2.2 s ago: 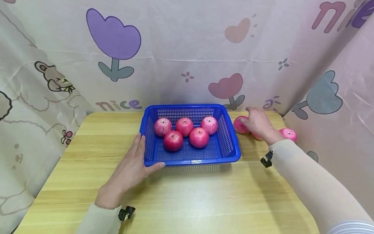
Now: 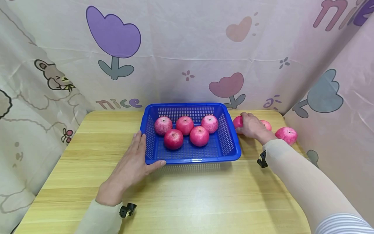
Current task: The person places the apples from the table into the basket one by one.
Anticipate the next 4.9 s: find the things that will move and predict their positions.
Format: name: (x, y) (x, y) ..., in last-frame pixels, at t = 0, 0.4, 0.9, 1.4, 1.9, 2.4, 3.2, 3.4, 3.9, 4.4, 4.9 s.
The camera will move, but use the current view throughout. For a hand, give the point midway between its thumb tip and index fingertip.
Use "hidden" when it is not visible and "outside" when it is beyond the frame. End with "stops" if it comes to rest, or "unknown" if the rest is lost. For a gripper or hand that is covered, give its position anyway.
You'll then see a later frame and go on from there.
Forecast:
red apple: (241, 124) (242, 122) (244, 116) (238, 109) (220, 112) (202, 119) (174, 135) (169, 139) (159, 146) (156, 148) (156, 149)
right hand: (237, 121) (239, 120) (241, 114) (235, 108) (217, 111) (198, 117) (170, 134) (163, 138) (153, 144) (149, 146) (150, 149)

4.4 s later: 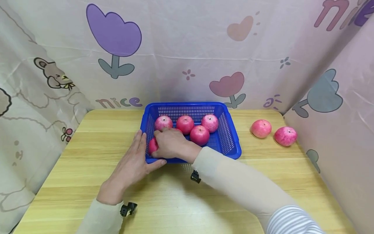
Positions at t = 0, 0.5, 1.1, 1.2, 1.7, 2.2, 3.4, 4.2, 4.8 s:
right hand: (150, 145) (150, 148) (155, 149) (155, 150) (154, 149) (154, 150) (185, 136) (217, 120) (252, 116)

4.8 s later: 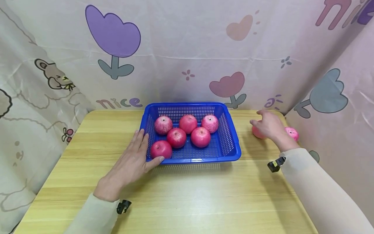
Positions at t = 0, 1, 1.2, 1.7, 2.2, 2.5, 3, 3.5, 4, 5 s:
light peach-pink apple: (259, 131) (259, 130) (258, 130) (258, 126) (248, 117) (232, 117) (200, 130) (191, 142) (188, 147) (188, 150)
right hand: (252, 116) (257, 126) (257, 126) (256, 122) (244, 113) (227, 114) (196, 129) (185, 139) (182, 144) (186, 149)

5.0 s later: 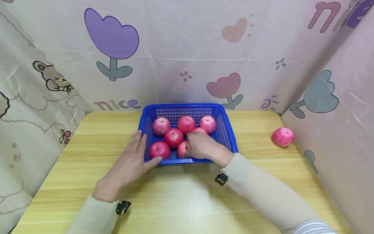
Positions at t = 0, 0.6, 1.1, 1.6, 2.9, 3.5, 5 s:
right hand: (184, 149) (186, 150) (186, 151) (187, 149) (214, 125) (235, 119) (273, 135)

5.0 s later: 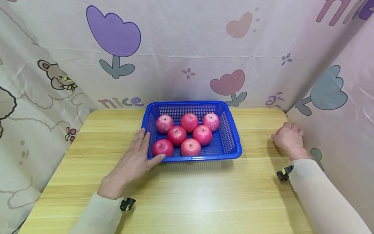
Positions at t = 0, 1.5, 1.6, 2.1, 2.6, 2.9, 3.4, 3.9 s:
streaked magenta-pink apple: hidden (260, 130) (259, 127) (246, 120) (224, 128) (218, 136) (216, 143) (214, 146)
right hand: (278, 133) (257, 125) (256, 123) (242, 117) (219, 125) (211, 133) (209, 140) (209, 144)

